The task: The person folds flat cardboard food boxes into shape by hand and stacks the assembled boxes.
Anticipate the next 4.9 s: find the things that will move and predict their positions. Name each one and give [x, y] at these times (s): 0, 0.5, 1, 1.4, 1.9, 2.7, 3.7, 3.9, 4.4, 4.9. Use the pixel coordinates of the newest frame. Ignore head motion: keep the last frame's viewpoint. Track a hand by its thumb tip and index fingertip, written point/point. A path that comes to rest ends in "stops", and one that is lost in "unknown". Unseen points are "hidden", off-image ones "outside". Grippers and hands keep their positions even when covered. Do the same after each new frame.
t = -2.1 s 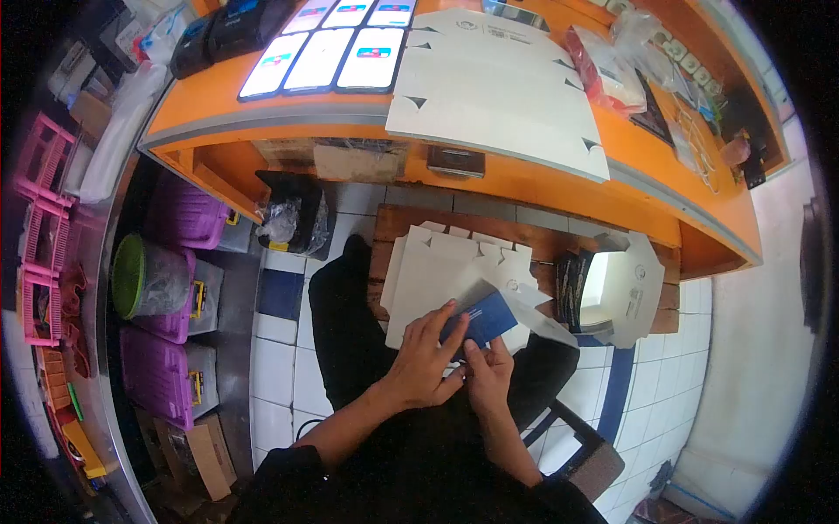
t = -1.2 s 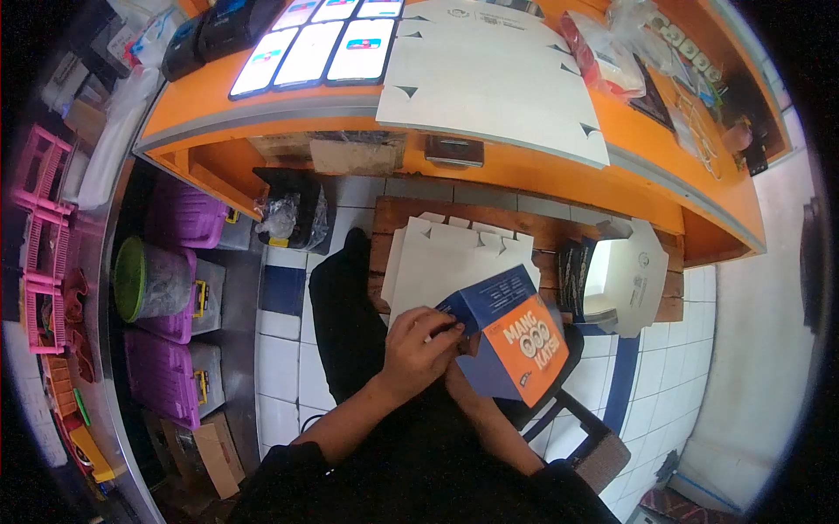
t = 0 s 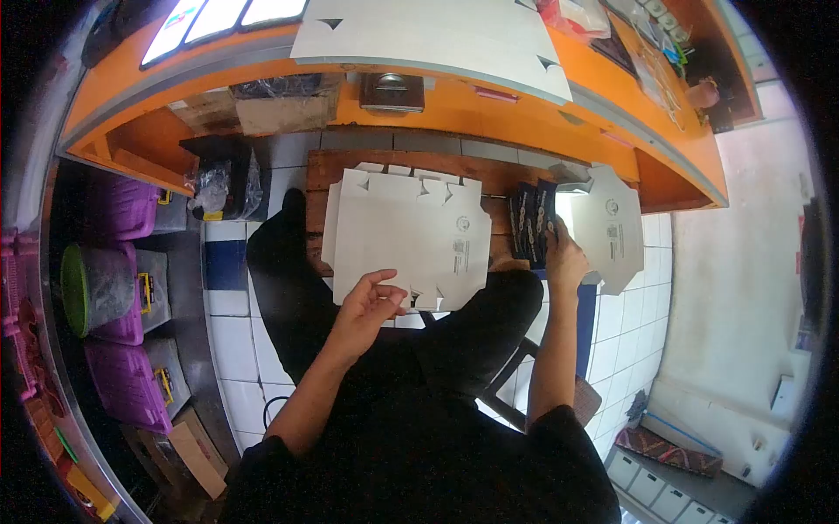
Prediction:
blue and orange cardboard food box: [593, 228] [598, 234] [480, 317] [481, 317] [440, 293] [592, 227] stops
blue and orange cardboard food box: [410, 238] [410, 238] [410, 238] [410, 238] [410, 238] [410, 238] [394, 239] [393, 243] [404, 246] [433, 239]
left hand: [397, 295]/[396, 273] [388, 287]/[388, 273] [435, 316]/[427, 255] [423, 323]/[446, 288] [400, 284]/[381, 251] [411, 300]/[387, 256] [344, 269]/[330, 241] [341, 266]/[329, 237] [363, 269]/[359, 257] [375, 284]/[377, 280]
right hand: [549, 233]/[558, 219] [555, 259]/[554, 240] [494, 330]/[468, 295] [493, 323]/[468, 280] [421, 350]/[422, 323] [562, 247]/[576, 233] [395, 303]/[395, 289] [396, 306]/[400, 288] [421, 266]/[420, 258] [407, 281]/[409, 276]

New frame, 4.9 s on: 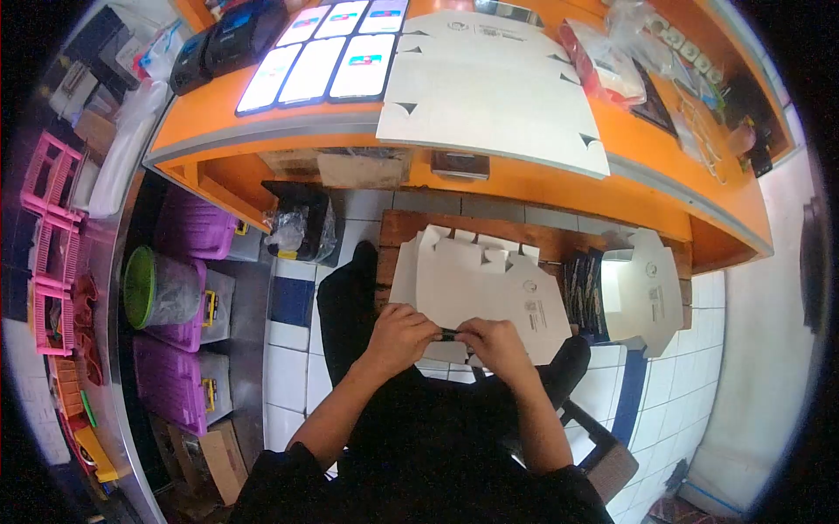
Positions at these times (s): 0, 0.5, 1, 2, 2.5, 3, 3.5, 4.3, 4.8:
blue and orange cardboard food box: [485, 299] [472, 302] [470, 293] [481, 366] [465, 348] [475, 332] [500, 333] [492, 328] [541, 359]
left hand: [434, 335]/[435, 331] [418, 324]/[411, 316] [456, 354]/[452, 347] [418, 324]/[431, 325] [435, 347]/[438, 344] [469, 372]/[457, 325] [456, 356]/[462, 330] [460, 359]/[464, 319] [467, 367]/[464, 349]
right hand: [462, 335]/[464, 330] [499, 348]/[502, 341] [490, 347]/[491, 343] [528, 363]/[502, 348] [502, 342]/[506, 331] [478, 337]/[476, 331] [496, 324]/[475, 318] [473, 342]/[463, 336] [463, 364]/[464, 352]

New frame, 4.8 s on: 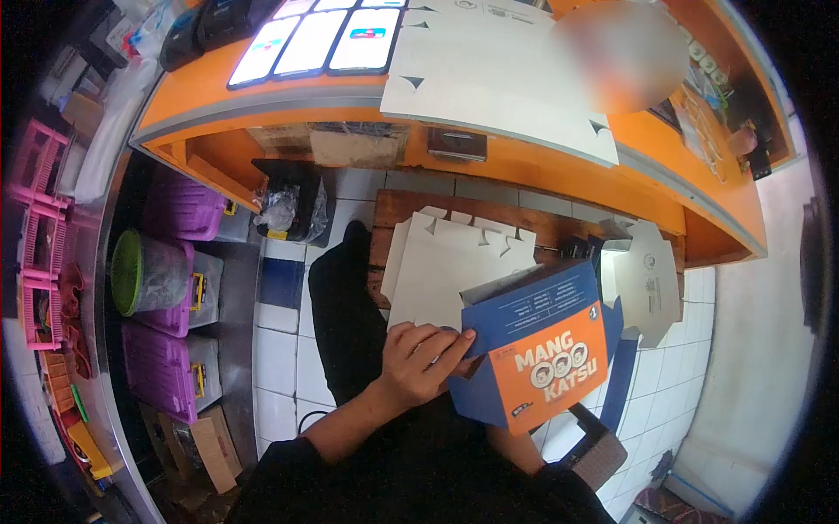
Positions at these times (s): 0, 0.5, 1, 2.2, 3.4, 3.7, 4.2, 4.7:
blue and orange cardboard food box: [544, 347] [502, 342] [500, 315] [651, 283] stops
blue and orange cardboard food box: [452, 265] [452, 265] [452, 265] [452, 265] [493, 300] [501, 307] [476, 308] [485, 300]
left hand: [469, 355]/[467, 336] [456, 339]/[453, 324] [447, 313]/[432, 283] [408, 295]/[384, 277] [419, 301]/[416, 287] [439, 331]/[439, 321] [421, 313]/[411, 305] [456, 336]/[450, 328]
right hand: [463, 350]/[464, 338] [438, 342]/[449, 319] [504, 361]/[497, 342] [497, 325]/[513, 295] [481, 309]/[482, 312] [464, 334]/[471, 331] [499, 342]/[503, 332] [488, 334]/[494, 330]

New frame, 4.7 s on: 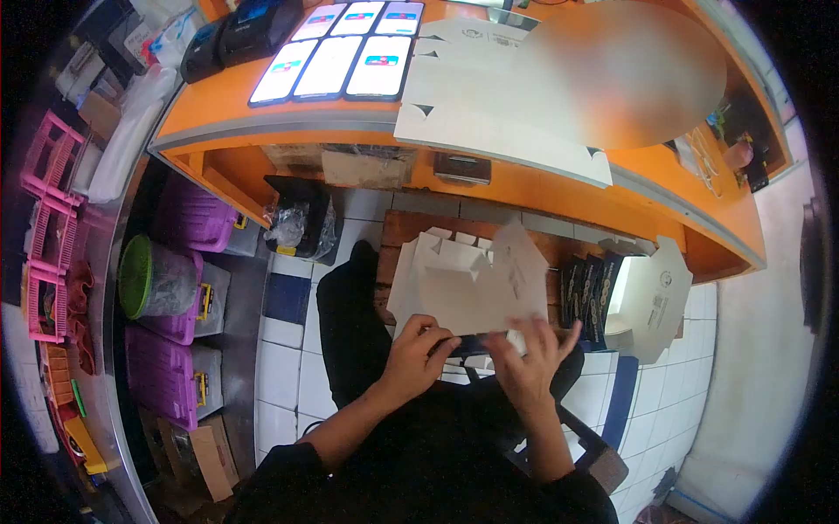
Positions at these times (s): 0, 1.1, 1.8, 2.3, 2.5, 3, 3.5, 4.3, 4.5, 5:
blue and orange cardboard food box: [482, 291] [479, 343] [472, 358] [516, 333] [520, 331] [507, 313] [540, 349] [502, 334] [485, 345] [657, 305]
left hand: [459, 348]/[453, 340] [379, 312]/[428, 309] [460, 345]/[453, 321] [452, 362]/[465, 339] [457, 355]/[467, 330] [469, 348]/[475, 320] [473, 362]/[467, 341] [451, 324]/[438, 297] [439, 320]/[432, 303] [452, 334]/[452, 312]
right hand: [489, 347]/[495, 342] [517, 350]/[494, 339] [459, 357]/[455, 361] [513, 315]/[499, 308] [514, 318]/[496, 310] [498, 322]/[477, 313] [459, 361]/[465, 346] [449, 367]/[459, 340] [480, 388]/[477, 367] [619, 321]/[627, 307]

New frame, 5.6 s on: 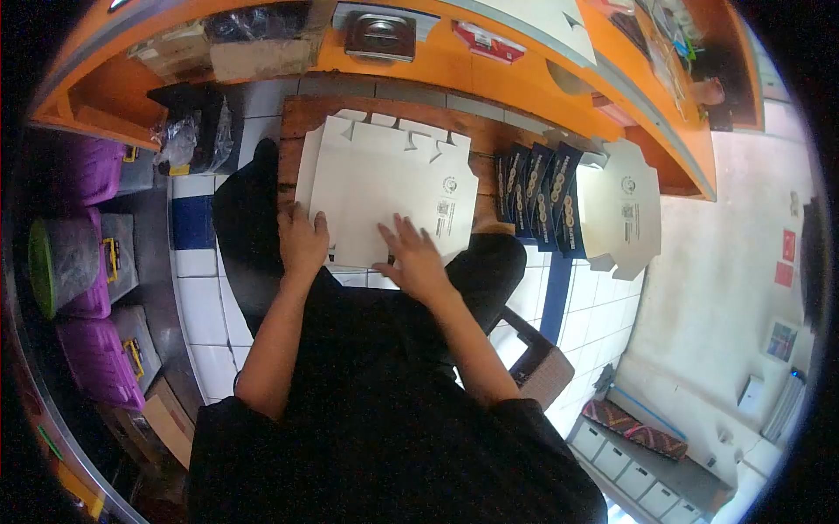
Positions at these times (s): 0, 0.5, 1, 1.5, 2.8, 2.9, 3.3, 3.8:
blue and orange cardboard food box: [393, 194] [398, 192] [395, 200] [430, 193] [395, 171] [412, 181] [406, 252] [406, 280]
left hand: [321, 214]/[301, 203] [338, 230]/[316, 209] [328, 218]/[327, 208] [358, 251]/[350, 244] [405, 272]/[398, 262] [413, 281]/[407, 270] [345, 236]/[338, 205] [335, 262]/[366, 237]
right hand: [381, 264]/[383, 225] [369, 276]/[365, 228] [405, 231]/[406, 231] [396, 250]/[405, 246] [457, 239]/[452, 218] [448, 238]/[451, 220] [481, 263]/[471, 227] [451, 258]/[439, 231]

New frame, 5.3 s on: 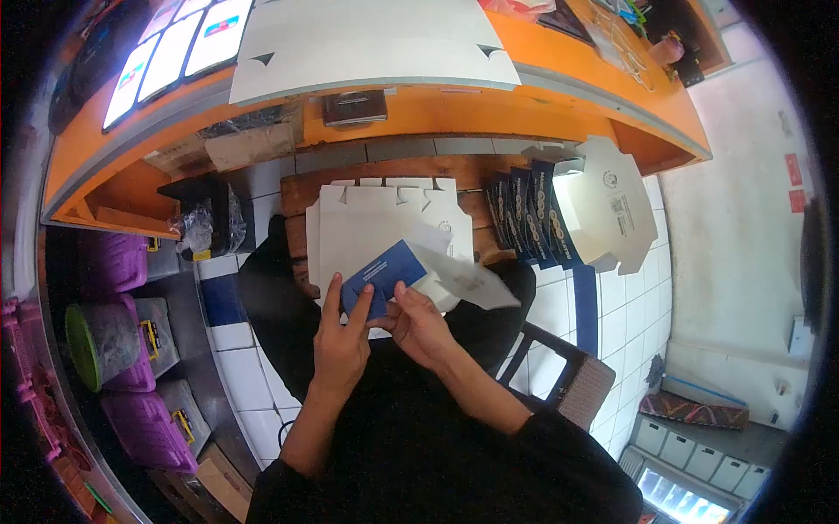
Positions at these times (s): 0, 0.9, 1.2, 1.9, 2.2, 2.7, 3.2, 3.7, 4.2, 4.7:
blue and orange cardboard food box: [413, 278] [425, 265] [444, 311] [395, 323] [404, 308] [624, 207] [609, 210] stops
blue and orange cardboard food box: [387, 223] [387, 223] [387, 223] [387, 223] [387, 223] [387, 223] [387, 223] [385, 254] [377, 263] [355, 282]
left hand: [364, 315]/[370, 287] [380, 327]/[371, 293] [373, 331]/[364, 318] [374, 326]/[359, 304] [345, 300]/[325, 275] [387, 312]/[376, 276] [342, 287]/[309, 277] [351, 295]/[325, 277] [324, 287]/[333, 276] [357, 308]/[349, 298]
right hand: [403, 283]/[381, 287] [382, 308]/[378, 307] [384, 334]/[382, 325] [361, 327]/[362, 313] [408, 356]/[394, 327] [578, 221]/[584, 207] [428, 292]/[431, 268] [385, 316]/[384, 289] [410, 282]/[408, 290] [391, 302]/[394, 297]

